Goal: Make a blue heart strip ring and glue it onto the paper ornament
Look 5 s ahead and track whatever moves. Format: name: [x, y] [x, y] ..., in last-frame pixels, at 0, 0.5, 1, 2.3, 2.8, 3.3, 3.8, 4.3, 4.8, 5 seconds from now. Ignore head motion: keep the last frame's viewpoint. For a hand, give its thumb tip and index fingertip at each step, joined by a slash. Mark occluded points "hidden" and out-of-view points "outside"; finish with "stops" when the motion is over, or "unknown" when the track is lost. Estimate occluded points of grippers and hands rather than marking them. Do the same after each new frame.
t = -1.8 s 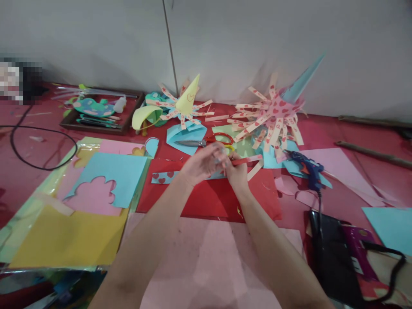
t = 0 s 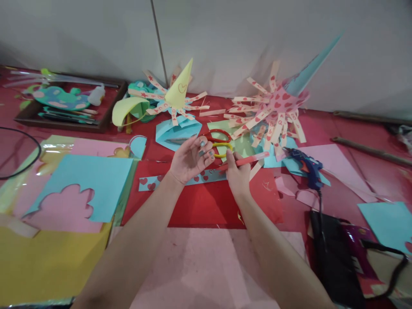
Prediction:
red marker pen: [245, 160] [240, 167] [240, 174] [241, 162] [240, 163] stops
left hand: [197, 134]/[199, 144] [185, 134]/[186, 158] [194, 141]/[186, 165] [199, 139]/[201, 139] stops
right hand: [227, 150]/[230, 166] [219, 158]/[216, 170] [213, 161]/[214, 169] [223, 154]/[226, 168] [221, 156]/[226, 169] [219, 156]/[226, 170] stops

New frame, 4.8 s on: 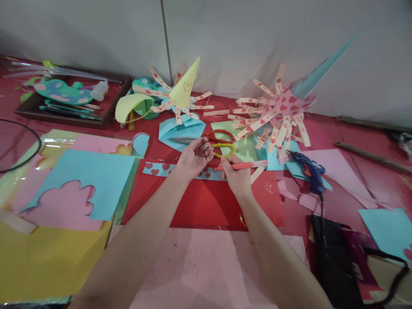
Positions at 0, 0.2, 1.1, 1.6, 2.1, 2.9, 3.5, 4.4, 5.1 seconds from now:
red marker pen: [243, 166] [242, 166] [243, 165] [242, 166] [245, 165] [245, 165] [244, 166] [243, 166] [252, 168]
right hand: [222, 157]/[228, 171] [221, 158]/[227, 171] [223, 155]/[228, 170] [223, 158]/[229, 171] [226, 157]/[230, 169] [226, 158]/[230, 170] [225, 157]/[230, 169] [225, 159]/[230, 171] [236, 156]/[230, 169]

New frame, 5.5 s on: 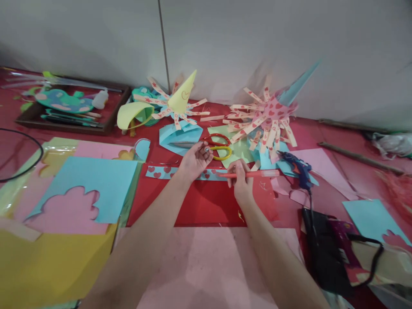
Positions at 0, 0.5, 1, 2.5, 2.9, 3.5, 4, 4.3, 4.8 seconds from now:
red marker pen: [250, 174] [248, 170] [244, 173] stops
right hand: [237, 161]/[229, 172] [232, 158]/[234, 172] [224, 164]/[232, 176] [222, 165]/[231, 177] [226, 165]/[233, 176] [224, 163]/[231, 176] [226, 165]/[233, 176] stops

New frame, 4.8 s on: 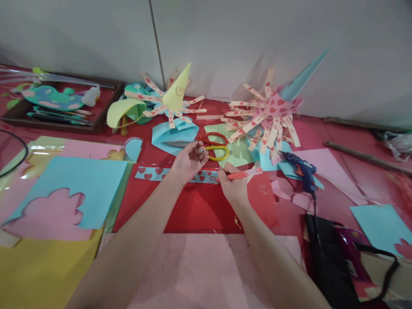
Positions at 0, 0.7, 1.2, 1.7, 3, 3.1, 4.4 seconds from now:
right hand: [221, 168]/[230, 179] [225, 160]/[227, 178] [221, 161]/[229, 178] [220, 164]/[228, 179] stops

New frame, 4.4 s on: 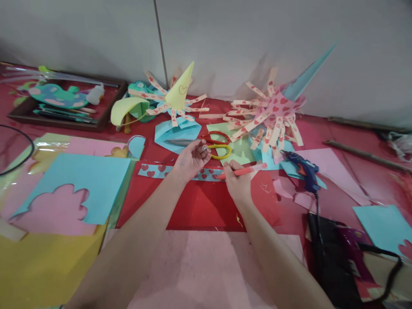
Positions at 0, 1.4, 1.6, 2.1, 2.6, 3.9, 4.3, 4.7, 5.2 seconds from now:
right hand: [225, 163]/[233, 175] [226, 163]/[234, 176] [228, 161]/[234, 175] [229, 159]/[234, 174] [226, 158]/[233, 165] [225, 159]/[235, 172] stops

